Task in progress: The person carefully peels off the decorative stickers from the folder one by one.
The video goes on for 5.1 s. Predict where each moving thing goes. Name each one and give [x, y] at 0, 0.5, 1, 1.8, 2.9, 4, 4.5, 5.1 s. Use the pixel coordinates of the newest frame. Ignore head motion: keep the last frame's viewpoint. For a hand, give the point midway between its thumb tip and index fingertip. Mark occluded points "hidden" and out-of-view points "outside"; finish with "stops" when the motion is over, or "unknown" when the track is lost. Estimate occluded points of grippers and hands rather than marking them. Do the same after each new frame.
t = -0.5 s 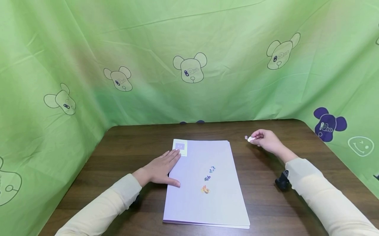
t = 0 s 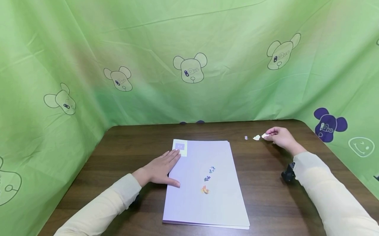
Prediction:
right hand: [275, 136] [277, 137] [276, 138] [277, 139] [272, 138] [240, 149] [228, 158] [222, 168]

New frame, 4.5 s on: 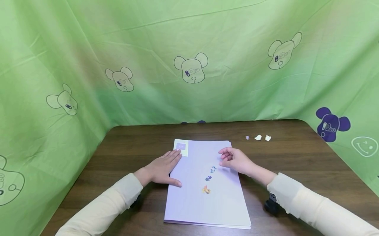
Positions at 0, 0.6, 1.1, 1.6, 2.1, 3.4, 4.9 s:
light blue patterned sticker: [213, 170] [213, 170] [213, 169] [213, 170] [213, 170] [214, 166] [234, 151]
right hand: [229, 158] [223, 168] [223, 169] [223, 170] [223, 170] [224, 165] [246, 151]

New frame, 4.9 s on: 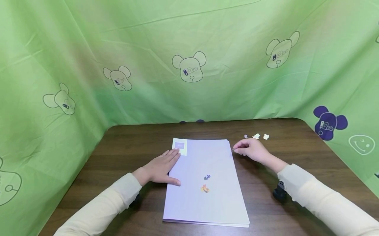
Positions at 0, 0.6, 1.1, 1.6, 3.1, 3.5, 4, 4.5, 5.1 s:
light blue patterned sticker: [233, 150] [247, 142] [259, 138] [270, 134] [275, 136] stops
right hand: [244, 150] [258, 144] [269, 139] [281, 134] [285, 137] [284, 137] [285, 137] [285, 135] [271, 132]

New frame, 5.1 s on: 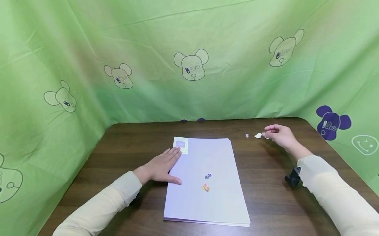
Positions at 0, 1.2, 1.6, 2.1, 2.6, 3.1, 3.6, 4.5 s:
right hand: [273, 131] [227, 159] [220, 170] [219, 176] stops

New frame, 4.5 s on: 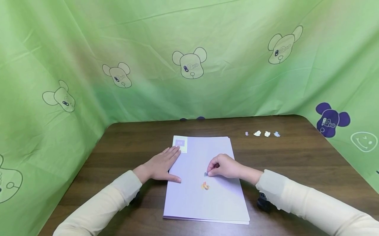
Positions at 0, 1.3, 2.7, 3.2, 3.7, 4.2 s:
dark blue patterned sticker: [206, 174] [221, 154] [271, 136] [284, 134] stops
right hand: [218, 174] [233, 156] [283, 136] [294, 135] stops

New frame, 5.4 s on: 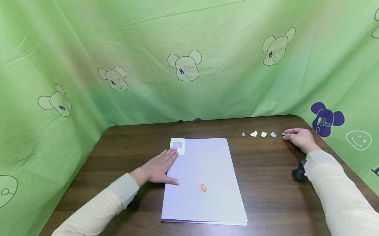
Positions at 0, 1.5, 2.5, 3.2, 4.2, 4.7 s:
right hand: [294, 135] [264, 136] [224, 160] [212, 182] [213, 189] [213, 188]

